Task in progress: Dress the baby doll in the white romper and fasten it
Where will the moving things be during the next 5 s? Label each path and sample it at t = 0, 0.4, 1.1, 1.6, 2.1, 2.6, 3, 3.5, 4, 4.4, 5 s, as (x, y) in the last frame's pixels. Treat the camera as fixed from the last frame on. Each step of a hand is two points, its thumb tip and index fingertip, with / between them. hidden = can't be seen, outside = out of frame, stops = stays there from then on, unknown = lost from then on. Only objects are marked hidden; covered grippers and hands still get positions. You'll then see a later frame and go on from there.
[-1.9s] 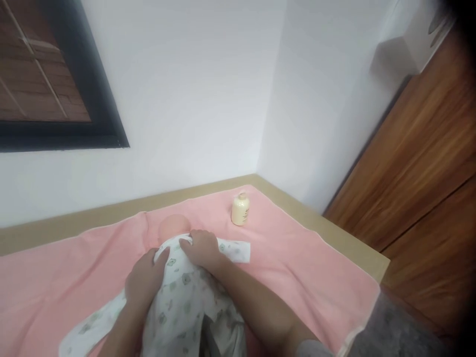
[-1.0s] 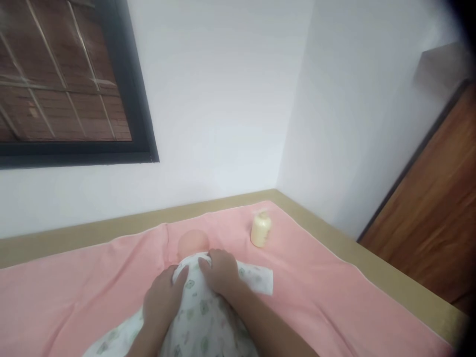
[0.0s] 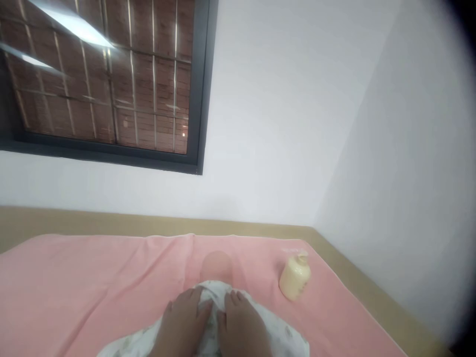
white patterned baby romper: (213, 323) (217, 318) (212, 326) (216, 349) (216, 355) stops
left hand: (205, 303)/(207, 299) (208, 309)/(209, 296) (209, 305)/(207, 297) (209, 303)/(206, 293) (208, 303)/(208, 293) (208, 304)/(208, 293) (209, 304)/(208, 293) (209, 303)/(207, 294) (209, 303)/(207, 294) (211, 318)/(205, 304) (210, 323)/(210, 317)
right hand: (225, 311)/(225, 295) (229, 301)/(228, 293) (226, 313)/(225, 301) (232, 291)/(231, 302) (231, 291)/(232, 304) (231, 292)/(232, 305) (231, 292)/(232, 304) (231, 292)/(232, 305) (230, 300)/(229, 303) stops

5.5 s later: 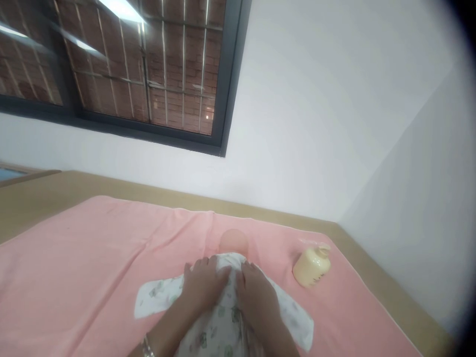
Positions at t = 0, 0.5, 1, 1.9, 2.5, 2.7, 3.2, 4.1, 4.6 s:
left hand: (226, 274)/(224, 270) (224, 275)/(222, 271) (226, 271)/(221, 267) (227, 268)/(220, 268) (227, 267)/(220, 268) (227, 268)/(220, 268) (227, 275)/(221, 266) (227, 281)/(221, 259) (227, 282)/(222, 260)
right hand: (243, 271)/(238, 272) (243, 271)/(239, 276) (242, 273)/(240, 282) (244, 265)/(244, 270) (244, 265)/(244, 269) (244, 265)/(245, 269) (241, 274)/(240, 268) (246, 268)/(244, 269) (245, 269)/(243, 278)

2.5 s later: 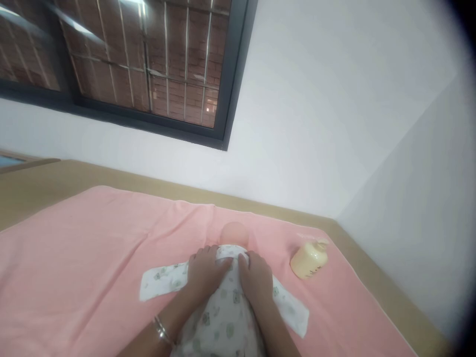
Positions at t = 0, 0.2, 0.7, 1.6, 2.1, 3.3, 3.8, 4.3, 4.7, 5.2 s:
left hand: (228, 257)/(220, 258) (228, 258)/(220, 258) (227, 264)/(222, 256) (227, 269)/(221, 250) (228, 271)/(223, 251) (229, 259)/(224, 257) stops
right hand: (244, 255)/(244, 259) (244, 255)/(244, 260) (242, 263)/(241, 258) (246, 258)/(244, 259) (246, 259)/(243, 267) (245, 264)/(245, 274) (243, 256)/(243, 262) stops

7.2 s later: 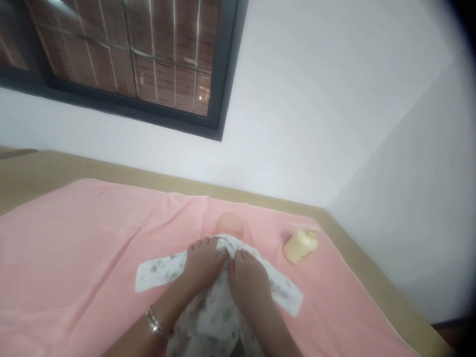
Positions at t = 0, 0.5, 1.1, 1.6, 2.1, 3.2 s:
left hand: (222, 250)/(219, 247) (223, 256)/(221, 251) (222, 251)/(218, 253) (222, 256)/(218, 260) (219, 247)/(219, 251) (222, 245)/(219, 240)
right hand: (236, 262)/(232, 264) (239, 249)/(238, 250) (242, 252)/(239, 267) (241, 246)/(236, 254) (240, 254)/(235, 263) (243, 243)/(244, 255)

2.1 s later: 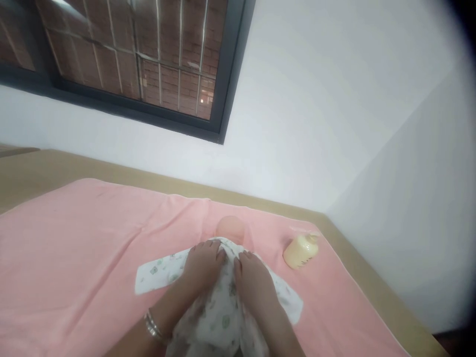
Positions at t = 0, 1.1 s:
left hand: (220, 250)/(220, 254) (223, 248)/(220, 244)
right hand: (241, 257)/(237, 267) (245, 246)/(245, 259)

